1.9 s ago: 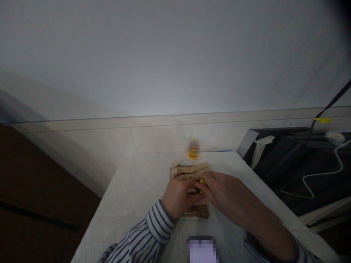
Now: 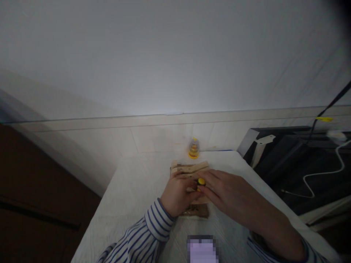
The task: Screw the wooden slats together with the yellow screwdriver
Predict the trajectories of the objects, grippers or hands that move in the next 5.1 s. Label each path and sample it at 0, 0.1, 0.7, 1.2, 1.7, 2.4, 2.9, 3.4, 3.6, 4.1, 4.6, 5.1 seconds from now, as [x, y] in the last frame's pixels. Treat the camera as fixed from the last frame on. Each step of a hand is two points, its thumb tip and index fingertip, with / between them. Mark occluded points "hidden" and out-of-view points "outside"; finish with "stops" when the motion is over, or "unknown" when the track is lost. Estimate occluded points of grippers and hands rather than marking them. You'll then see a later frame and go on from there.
right hand: [204, 186]/[200, 186] [205, 186]/[199, 186] [204, 187]/[206, 191] [203, 185]/[205, 188] [203, 187]/[198, 189] [202, 186]/[201, 189] [201, 188]/[199, 188] [207, 185]/[202, 191] [207, 186]/[204, 192] [201, 186]/[204, 192] [201, 186]/[201, 188] [206, 186]/[203, 191]

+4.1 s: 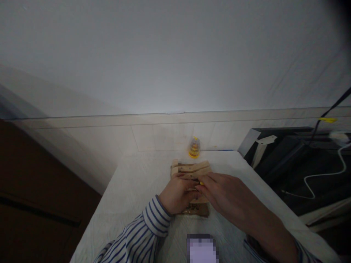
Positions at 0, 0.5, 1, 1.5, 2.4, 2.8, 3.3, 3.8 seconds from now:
left hand: [204, 195]/[205, 195] [203, 193]/[202, 189] [204, 194]/[202, 192] [204, 195]/[206, 195] [204, 194]/[200, 192] [203, 195]/[202, 194] stops

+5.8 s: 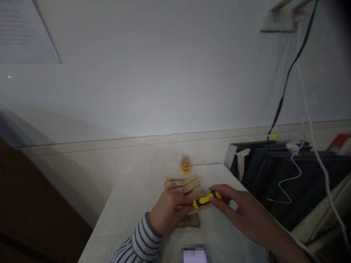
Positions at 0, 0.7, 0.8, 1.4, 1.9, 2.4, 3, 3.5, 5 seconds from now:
yellow and black screwdriver: [206, 199] [243, 243] [242, 240] [230, 235] [226, 241] stops
right hand: [212, 200]/[206, 193] [247, 253]/[241, 240] [246, 251]/[241, 238] [235, 248]/[230, 237] [208, 208]/[205, 200] [207, 211]/[205, 202] [208, 210]/[205, 202] [207, 210]/[205, 202] [182, 250]/[178, 251]

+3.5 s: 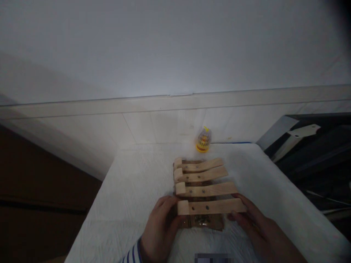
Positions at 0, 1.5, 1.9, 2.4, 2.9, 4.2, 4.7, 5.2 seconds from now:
small metal screw: hidden [139, 243] [140, 241] [147, 252] outside [205, 213] [195, 200] hidden
left hand: [179, 215]/[183, 201] [128, 254]/[134, 243] [132, 248]/[138, 244] [137, 258]/[144, 253] outside [181, 219]/[181, 199] [180, 216]/[179, 200] [178, 216]/[180, 202]
right hand: [235, 212]/[229, 195] outside outside outside outside [212, 221]/[204, 212] [203, 206]/[196, 201] [202, 210]/[197, 212]

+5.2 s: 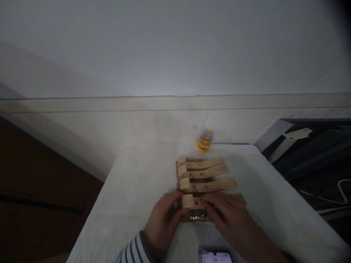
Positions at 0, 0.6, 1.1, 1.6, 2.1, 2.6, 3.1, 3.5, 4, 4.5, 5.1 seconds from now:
yellow and black screwdriver: [255, 225] [255, 225] [255, 225] [255, 225] [255, 225] [255, 225] [255, 225] [255, 225] [254, 227] [265, 229] [283, 213]
left hand: [183, 210]/[184, 197] [184, 211]/[185, 197] [184, 211]/[185, 197] [184, 211]/[185, 197] [184, 210]/[186, 198] [184, 210]/[185, 196] [184, 211]/[182, 191] [180, 213]/[173, 192] [185, 211]/[179, 189] [186, 212]/[183, 191] [189, 210]/[186, 192]
right hand: [207, 203]/[202, 205] [204, 207]/[197, 207] [204, 207]/[195, 207] [204, 208]/[194, 207] [204, 208]/[194, 207] [202, 207]/[194, 204] [246, 227]/[236, 214] [291, 259]/[275, 239] [275, 261]/[267, 240] [286, 256]/[276, 243] [304, 241]/[301, 216]

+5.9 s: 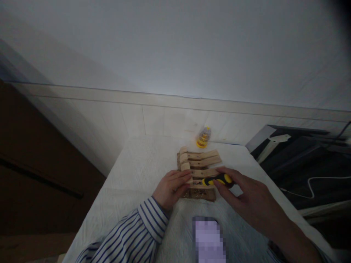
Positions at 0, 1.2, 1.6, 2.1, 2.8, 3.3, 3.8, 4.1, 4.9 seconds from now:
yellow and black screwdriver: [216, 180] [212, 177] [209, 176] [207, 175] [206, 175] [206, 174] [207, 175] [207, 176] [206, 180]
right hand: [218, 183]/[214, 170] [213, 180]/[207, 167] [209, 178]/[202, 166] [206, 176]/[199, 164] [206, 178]/[197, 164] [207, 176]/[199, 161] [207, 177]/[200, 163] [207, 179]/[201, 165] [205, 182]/[198, 171]

